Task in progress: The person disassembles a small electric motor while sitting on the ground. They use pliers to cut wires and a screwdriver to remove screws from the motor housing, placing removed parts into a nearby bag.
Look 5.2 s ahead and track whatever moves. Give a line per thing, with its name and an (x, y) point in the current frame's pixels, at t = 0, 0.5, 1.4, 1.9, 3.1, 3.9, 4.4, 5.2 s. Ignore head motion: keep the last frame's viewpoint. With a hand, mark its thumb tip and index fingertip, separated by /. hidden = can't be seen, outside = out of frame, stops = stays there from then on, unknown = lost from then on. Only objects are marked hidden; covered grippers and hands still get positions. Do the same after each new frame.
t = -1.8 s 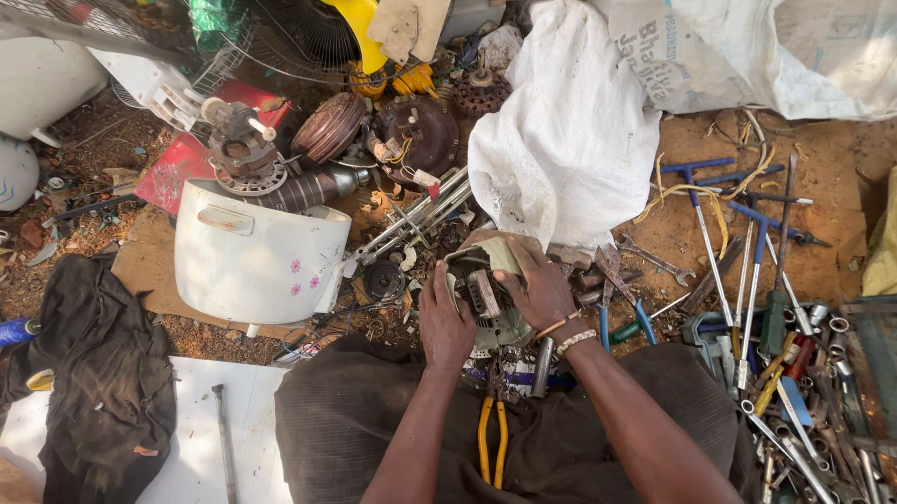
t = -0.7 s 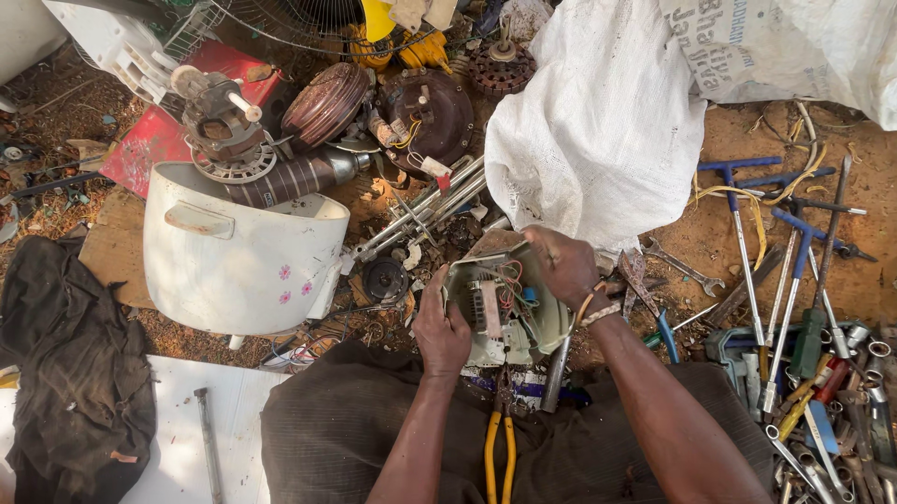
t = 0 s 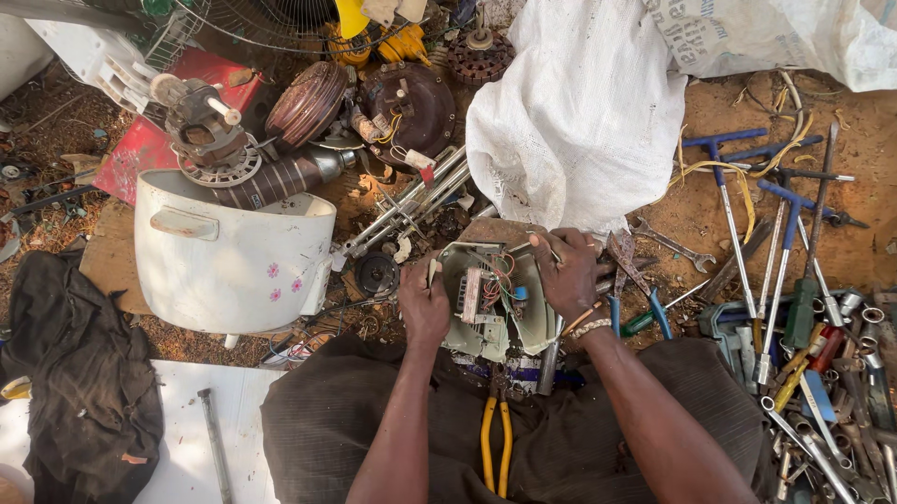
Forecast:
pale green plastic motor housing: (493, 297) (505, 288) (501, 283) stops
blue-handled metal snips: (629, 277) (629, 277) (629, 277) (629, 277) (629, 277) (625, 275) (782, 299) (631, 416)
small blue switch: (520, 293) (520, 293) (516, 305) (515, 312) (498, 334) (468, 328) (479, 313) hidden
left hand: (434, 272)/(437, 247) (485, 267)/(465, 243) (488, 280)/(492, 260) (492, 269)/(493, 253) (495, 349)/(500, 312) (489, 332)/(473, 309) (496, 319)/(484, 301) (464, 275)/(500, 301)
right hand: (530, 236)/(537, 232) (581, 250)/(586, 232) (496, 325)/(506, 270) (506, 319)/(517, 290) (508, 377)/(515, 320) (628, 292)/(639, 277) (716, 312)/(724, 264) (642, 459)/(655, 360)

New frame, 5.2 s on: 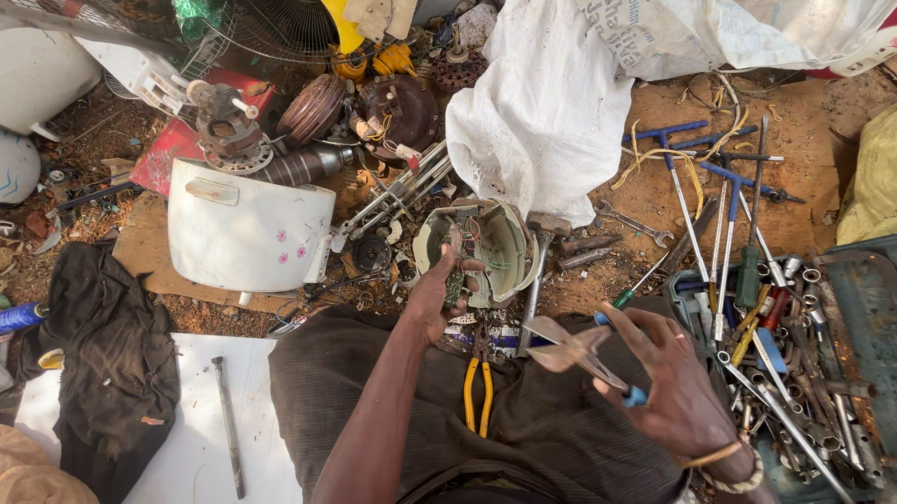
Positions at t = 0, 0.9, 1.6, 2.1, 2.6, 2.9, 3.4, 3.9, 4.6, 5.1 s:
blue-handled metal snips: (586, 353) (532, 304) (518, 297) (518, 297) (521, 302) (530, 310) (615, 267) (626, 266) (622, 280) (614, 276)
small blue switch: hidden hidden hidden (463, 301) (469, 307) (457, 317) (263, 397) hidden hidden hidden
left hand: (443, 244)/(477, 268) (424, 252)/(486, 271) (436, 257)/(481, 272) (471, 291)/(479, 287) (487, 308)/(481, 289) (466, 321)/(472, 307) (295, 392)/(244, 374) unknown
right hand: (600, 394)/(606, 305) (555, 342)/(569, 284) (534, 336)/(547, 275) (533, 327)/(546, 271) (538, 329)/(542, 284) (555, 343)/(559, 287) (613, 268)/(591, 255) (623, 254)/(598, 250) (612, 264)/(602, 264) (604, 268)/(588, 269)

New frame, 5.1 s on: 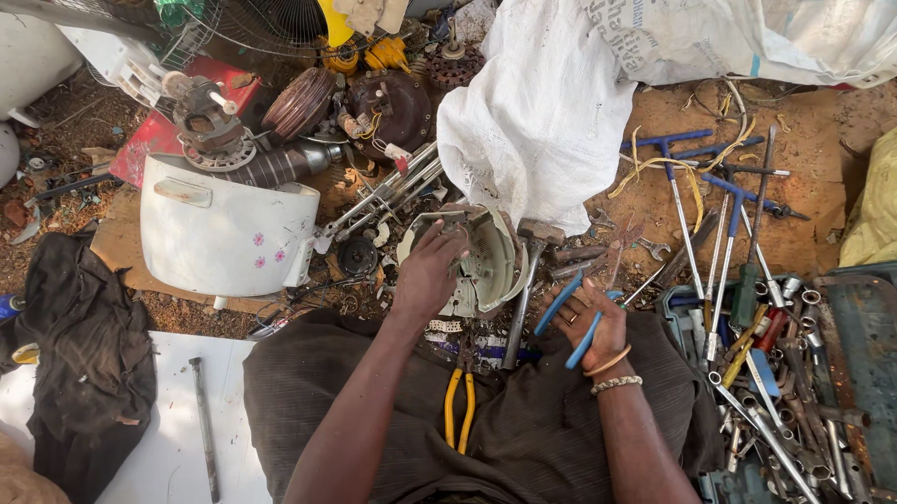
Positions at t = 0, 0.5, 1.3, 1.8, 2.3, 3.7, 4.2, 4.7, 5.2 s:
pale green plastic motor housing: (465, 262) (465, 265) (457, 281) stops
blue-handled metal snips: (600, 291) (573, 287) (537, 340) (530, 337) (539, 351) (535, 346) (554, 350) (548, 347) (523, 360)
bunch of thin wires: (464, 249) (480, 261) (471, 273) (471, 280) (471, 278) (448, 266) (466, 266) (470, 264) (440, 265)
left hand: (455, 262)/(463, 244) (464, 262)/(460, 235) (472, 282)/(469, 261) (478, 272)/(471, 263) (480, 277)/(471, 265) (473, 263)/(467, 256) (473, 294)/(473, 283) (462, 283)/(464, 277) (446, 252)/(441, 240)
right hand: (590, 284)/(575, 283) (556, 287)/(554, 275) (539, 363)/(534, 350) (522, 355)/(523, 344) (530, 357)/(530, 350) (525, 362)/(519, 358) (554, 375)/(528, 345) (549, 369)/(520, 341) (506, 393)/(527, 347)

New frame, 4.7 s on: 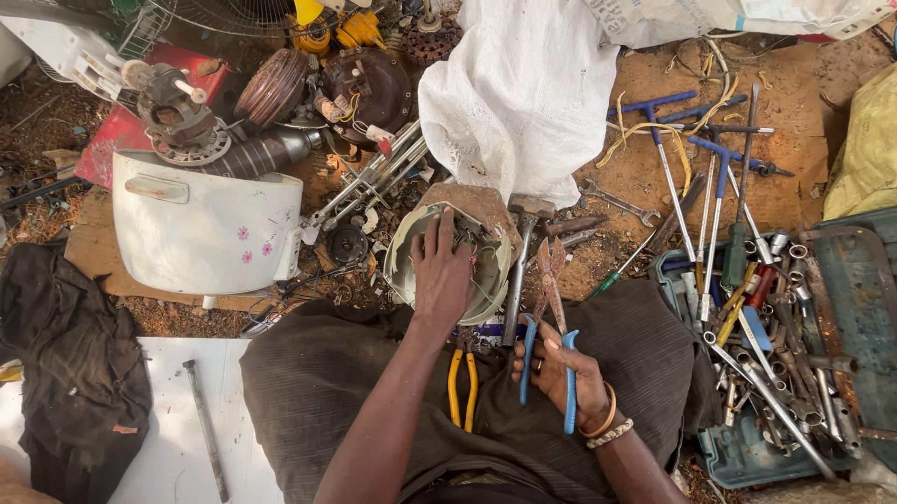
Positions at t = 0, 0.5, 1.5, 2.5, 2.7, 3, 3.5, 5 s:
blue-handled metal snips: (549, 322) (526, 336) (512, 271) (506, 282) (509, 288) (507, 282) (518, 287) (549, 284)
bunch of thin wires: (465, 245) (436, 247) (418, 235) (413, 233) (412, 232) (416, 230) (409, 219) (448, 255)
left hand: (458, 265)/(460, 258) (440, 234)/(434, 223) (429, 216)/(435, 213) (422, 205)/(430, 200) (422, 202)/(430, 200) (424, 200)/(435, 198) (408, 183)/(423, 189) (446, 237)/(446, 247)
right hand: (552, 344)/(520, 318) (511, 371)/(528, 323) (535, 311)/(538, 257) (533, 324)/(532, 268) (531, 329)/(530, 267) (531, 324)/(528, 259) (531, 330)/(544, 273) (512, 294)/(526, 307)

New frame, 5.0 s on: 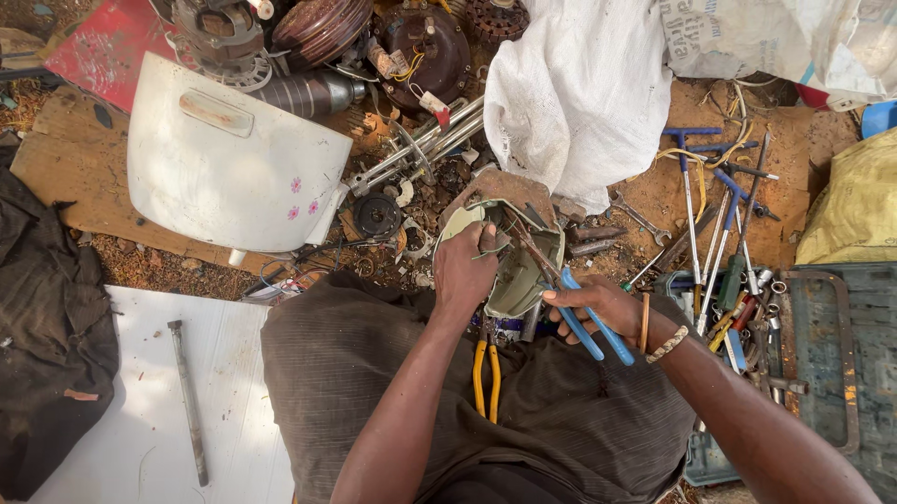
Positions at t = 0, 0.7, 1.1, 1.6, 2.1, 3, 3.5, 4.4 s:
blue-handled metal snips: (563, 287) (544, 287) (541, 288) (584, 342) (487, 333) stops
bunch of thin wires: (488, 245) (484, 251) (481, 248) (420, 254) (434, 330) hidden hidden hidden
left hand: (492, 226)/(484, 236) (487, 233)/(484, 237) (486, 229)/(482, 231) (415, 237)/(438, 238) (458, 286)/(477, 287) outside outside (666, 390)/(705, 374)
right hand: (549, 293)/(551, 307) (529, 297)/(536, 308) (524, 307)/(525, 310) (567, 331)/(536, 334) (517, 350)/(488, 355) (530, 322)/(515, 317) (540, 268)/(569, 254) (530, 276)/(526, 257)

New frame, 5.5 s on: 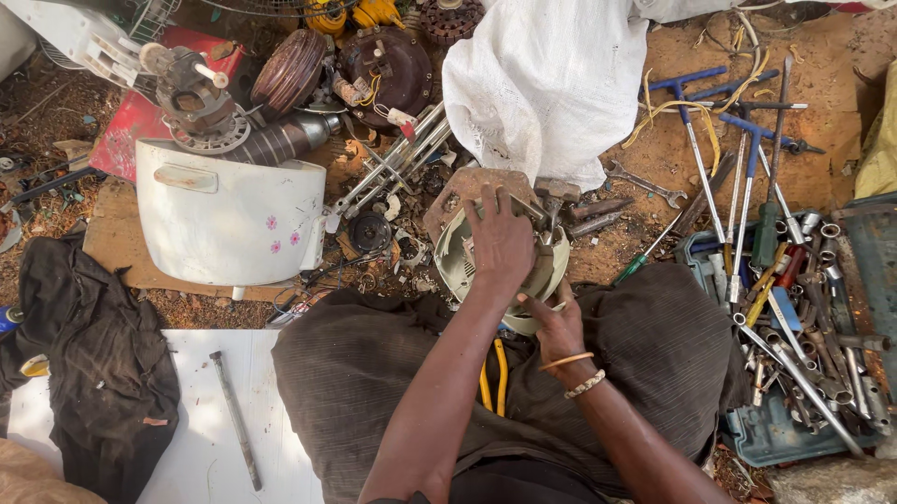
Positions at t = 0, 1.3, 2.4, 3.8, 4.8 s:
pale green plastic motor housing: (502, 260) (505, 257) (473, 272) hidden hidden
left hand: (521, 236)/(515, 239) (458, 257)/(444, 246) (357, 385)/(327, 351) outside (391, 163)/(385, 155)
right hand: (523, 296)/(534, 268) (540, 279)/(558, 244) (524, 302)/(523, 267) (503, 405)/(472, 378) (557, 251)/(545, 247)

